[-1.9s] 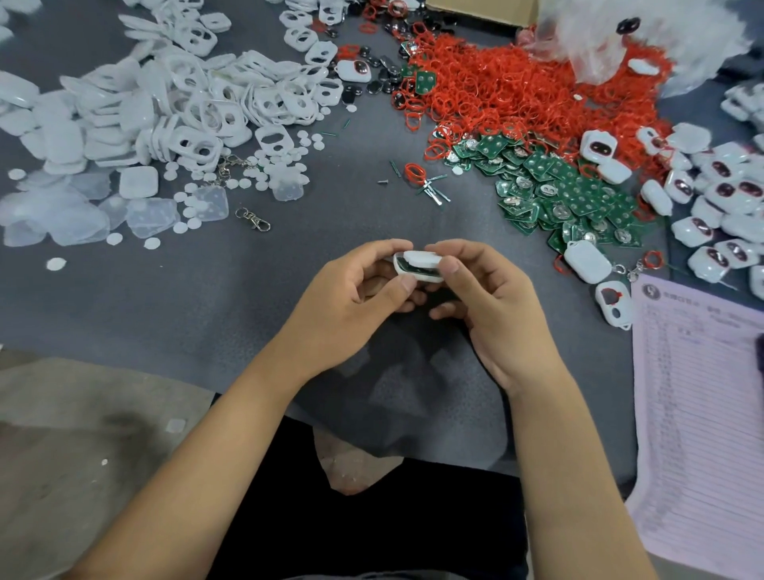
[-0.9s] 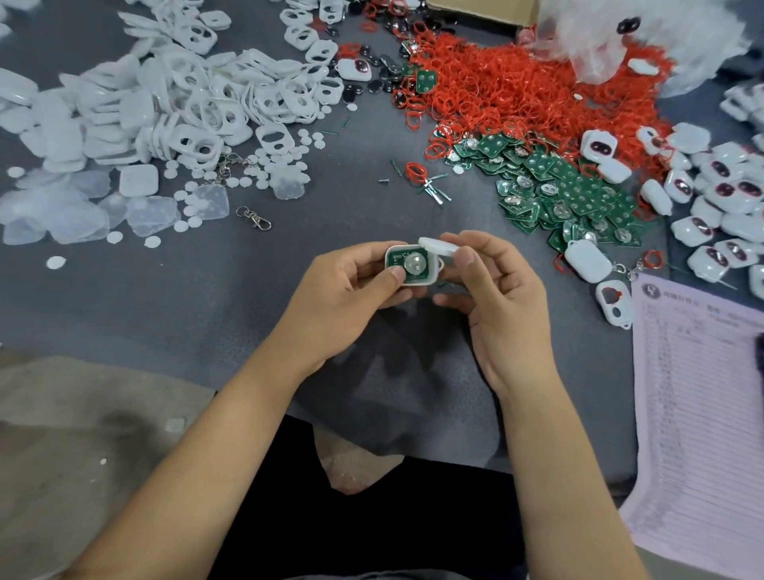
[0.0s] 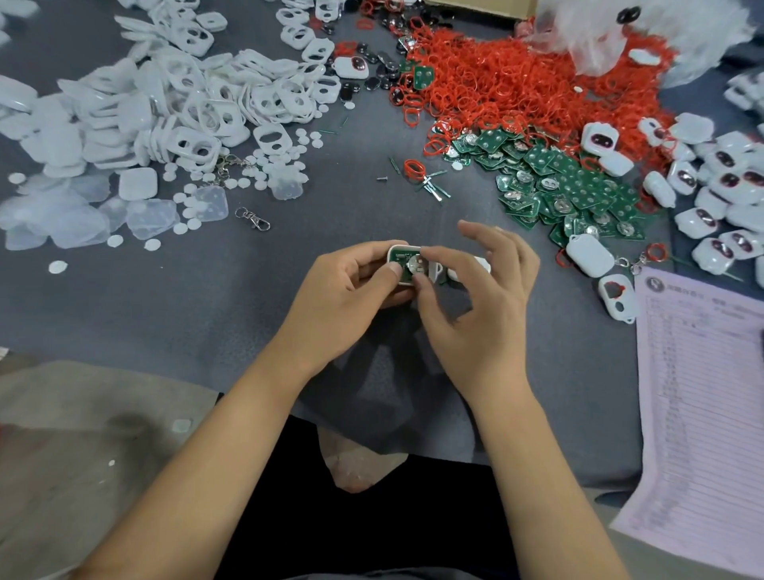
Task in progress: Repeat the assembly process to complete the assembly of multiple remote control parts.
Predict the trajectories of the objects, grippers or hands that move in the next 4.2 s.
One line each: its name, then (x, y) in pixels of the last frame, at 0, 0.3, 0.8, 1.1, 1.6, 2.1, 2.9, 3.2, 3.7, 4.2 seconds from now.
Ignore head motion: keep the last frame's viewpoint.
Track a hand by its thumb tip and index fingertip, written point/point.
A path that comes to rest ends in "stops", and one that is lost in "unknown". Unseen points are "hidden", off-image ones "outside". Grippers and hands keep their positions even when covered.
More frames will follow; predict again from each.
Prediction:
white back cover: (470, 268) (470, 268) (470, 268) (470, 268) (476, 251) (426, 263) (420, 271) (416, 273) (411, 268) (411, 268)
left hand: (392, 268)/(412, 246) (392, 270)/(414, 252) (399, 270)/(417, 253) (394, 264)/(413, 250) (391, 258)/(409, 248) (385, 264)/(420, 249) (396, 261)/(416, 252) (395, 262)/(419, 255) (388, 260)/(414, 254) (404, 258)/(424, 254)
right hand: (427, 277)/(429, 258) (430, 275)/(433, 266) (429, 273)/(435, 263) (481, 282)/(496, 247) (473, 267)/(485, 247) (427, 282)/(437, 245) (422, 290)/(427, 253) (421, 293)/(426, 254) (429, 254)/(415, 264) (430, 250)/(415, 266)

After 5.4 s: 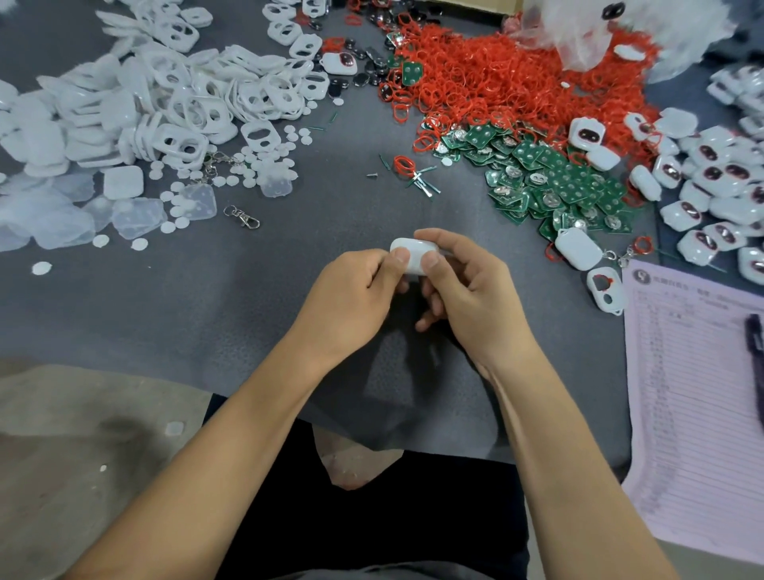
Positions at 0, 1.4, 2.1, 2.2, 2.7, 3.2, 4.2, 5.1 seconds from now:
white remote body with circuit board: (414, 258) (419, 258) (409, 281) (409, 284) (422, 262) (414, 260) (403, 286) (414, 281)
left hand: (403, 245)/(401, 293) (398, 264)/(401, 259) (390, 261)/(399, 270) (392, 258)/(403, 269) (390, 261)/(404, 255) (385, 251)/(404, 239) (394, 273)/(405, 264) (399, 271)/(413, 258)
right hand: (430, 255)/(416, 237) (440, 257)/(431, 247) (422, 273)/(421, 268) (417, 276)/(427, 276) (435, 263)/(436, 236) (433, 263)/(418, 260) (410, 279)/(390, 275) (416, 288)/(404, 276)

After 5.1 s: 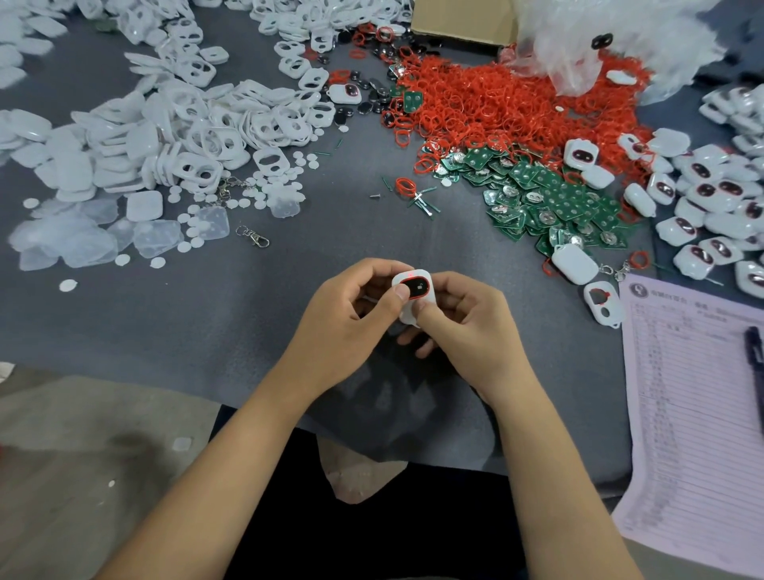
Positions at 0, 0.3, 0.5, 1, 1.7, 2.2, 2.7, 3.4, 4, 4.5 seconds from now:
white remote body with circuit board: (414, 295) (412, 304) (417, 305) (430, 305) (436, 302) (476, 309) (479, 314) (502, 325) (488, 317) (490, 303)
left hand: (400, 286)/(413, 274) (399, 293)/(414, 282) (402, 294)/(415, 283) (405, 291)/(412, 282) (405, 289)/(412, 282) (478, 294)/(490, 291) (500, 303)/(515, 303) (521, 331)/(517, 335) (520, 325)/(511, 338) (521, 312)/(524, 333)
right hand: (416, 303)/(404, 291) (420, 291)/(404, 296) (420, 292)/(410, 304) (427, 289)/(409, 291) (428, 291)/(409, 275) (495, 302)/(482, 285) (525, 321)/(520, 305) (545, 320)/(530, 310) (538, 314)/(521, 292) (538, 317)/(528, 310)

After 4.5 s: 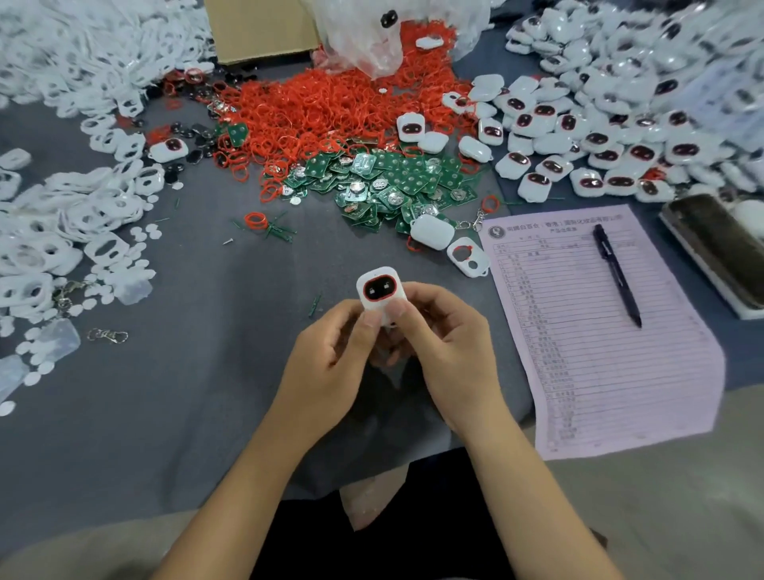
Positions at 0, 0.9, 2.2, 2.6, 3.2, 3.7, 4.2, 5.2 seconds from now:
white remote body with circuit board: (382, 295) (511, 294) (483, 272) (487, 327) (489, 146) stops
left hand: (376, 306)/(390, 322) (533, 273)/(541, 257) (475, 264)/(479, 235) (455, 253)/(475, 248) (458, 276)/(473, 269) (278, 310)/(298, 286) (151, 369)/(149, 339) (106, 373)/(115, 358)
right hand: (399, 301)/(392, 297) (557, 279)/(551, 275) (522, 245)/(515, 231) (515, 278)/(498, 271) (480, 274)/(468, 282) (308, 286)/(305, 297) (173, 347)/(157, 348) (125, 284)/(138, 289)

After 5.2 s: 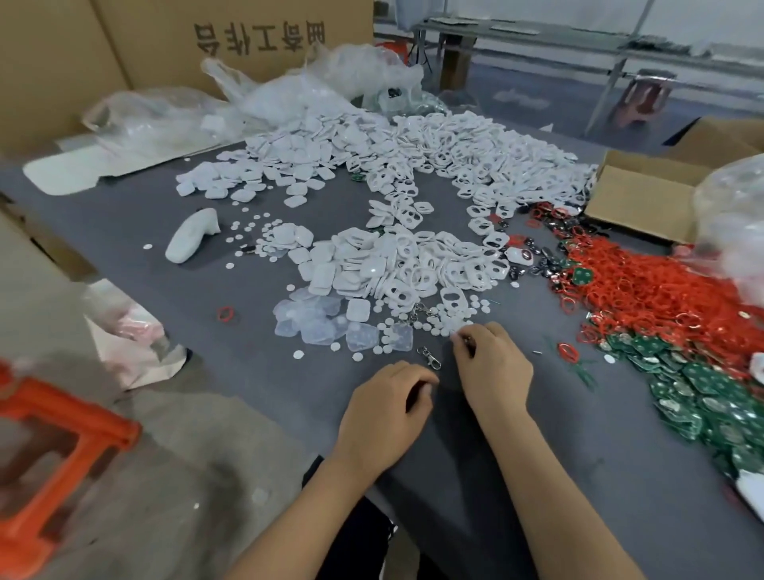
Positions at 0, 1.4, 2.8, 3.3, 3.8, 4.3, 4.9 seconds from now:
white front shell with holes: hidden hidden (517, 434) (551, 491) stops
translucent silicone pad: hidden (457, 343) (549, 437) (587, 508) (581, 514) stops
left hand: (426, 386)/(435, 381) (408, 309)/(410, 302) (516, 408)/(522, 412) (552, 461)/(553, 436) (549, 508)/(540, 453) (564, 367)/(570, 349) (568, 377)/(570, 362)
right hand: (460, 333)/(460, 339) (476, 329)/(467, 350) (563, 430)/(560, 433) (601, 494)/(591, 502) (593, 493)/(587, 489) (627, 461)/(618, 469) (607, 381)/(599, 390)

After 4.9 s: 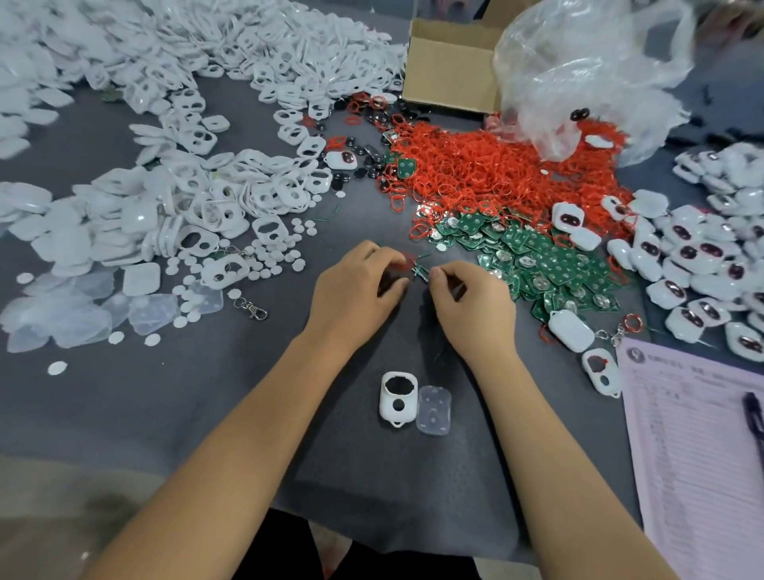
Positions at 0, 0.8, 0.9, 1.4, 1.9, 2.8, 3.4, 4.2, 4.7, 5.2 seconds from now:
red oval ring: (406, 263) (417, 296) (410, 281) (406, 280) (418, 281) (407, 276) (380, 279) (347, 275) (348, 275) (427, 302)
red oval ring: (406, 265) (416, 298) (410, 284) (407, 284) (419, 285) (432, 287) (423, 252) stops
left hand: (404, 279)/(403, 263) (417, 308)/(412, 300) (411, 303)/(410, 285) (405, 296)/(402, 289) (406, 303)/(415, 287) (404, 294)/(405, 288) (365, 276)/(371, 290) (317, 293)/(302, 274) (321, 295)/(308, 274) (363, 357)/(378, 337)
right hand: (437, 271)/(433, 282) (459, 292)/(454, 305) (456, 293)/(452, 307) (444, 295)/(440, 307) (425, 295)/(422, 282) (433, 290)/(432, 297) (392, 287)/(379, 268) (349, 289)/(346, 285) (349, 289)/(348, 287) (420, 321)/(426, 321)

